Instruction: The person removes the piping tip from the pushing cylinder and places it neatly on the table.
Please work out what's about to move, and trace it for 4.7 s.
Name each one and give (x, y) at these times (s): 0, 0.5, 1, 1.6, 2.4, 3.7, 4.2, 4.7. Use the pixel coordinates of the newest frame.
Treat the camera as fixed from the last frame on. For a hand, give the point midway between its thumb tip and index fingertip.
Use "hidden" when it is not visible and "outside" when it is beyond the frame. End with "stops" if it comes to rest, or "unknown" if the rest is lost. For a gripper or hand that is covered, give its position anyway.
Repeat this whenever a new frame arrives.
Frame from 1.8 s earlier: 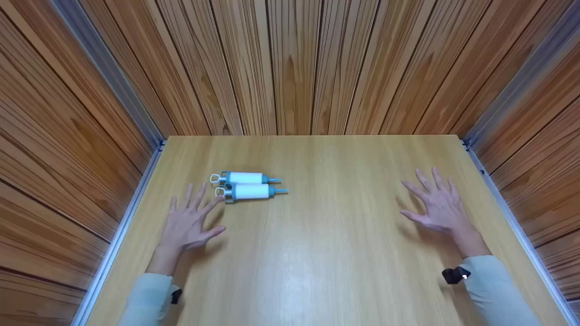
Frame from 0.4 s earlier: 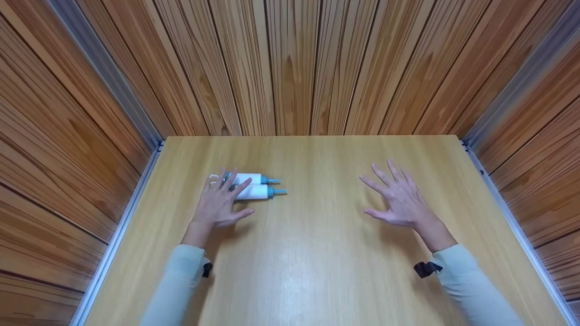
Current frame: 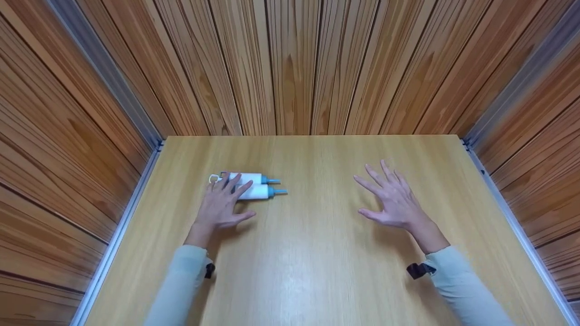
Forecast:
white piping syringe cylinder: (253, 192) (253, 192) (253, 193) (253, 196) (256, 201) (259, 204) (268, 205) (275, 204)
blue piping tip: (275, 192) (275, 192) (274, 191) (275, 190) (277, 196) (283, 199) (293, 203) (302, 201)
left hand: (258, 198) (257, 202) (258, 202) (257, 205) (252, 203) (256, 206) (266, 208) (274, 206)

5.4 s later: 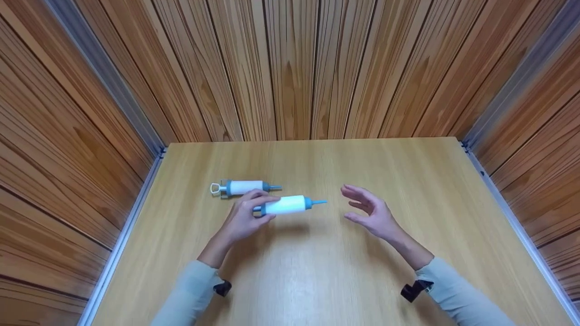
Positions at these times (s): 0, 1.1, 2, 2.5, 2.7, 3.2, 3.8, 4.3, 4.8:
white piping syringe cylinder: (285, 205) (302, 198) (310, 199) (311, 198) (312, 199) (313, 199) (315, 203) (314, 206) (315, 207)
blue piping tip: (312, 203) (332, 197) (340, 199) (341, 198) (342, 199) (345, 200) (346, 202) (346, 205) (347, 207)
left hand: (282, 209) (298, 202) (305, 202) (305, 202) (306, 203) (306, 203) (308, 206) stops

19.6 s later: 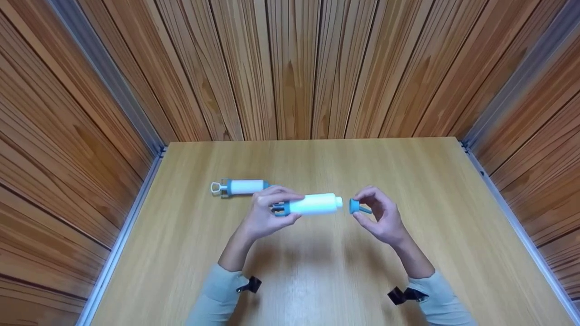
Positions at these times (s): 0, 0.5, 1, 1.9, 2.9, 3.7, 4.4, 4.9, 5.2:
white piping syringe cylinder: (313, 204) (311, 197) (308, 194) (299, 195) (286, 204) stops
left hand: (306, 206) (306, 201) (303, 198) (296, 198) (284, 206) (283, 206) (285, 205) (286, 197) (288, 194)

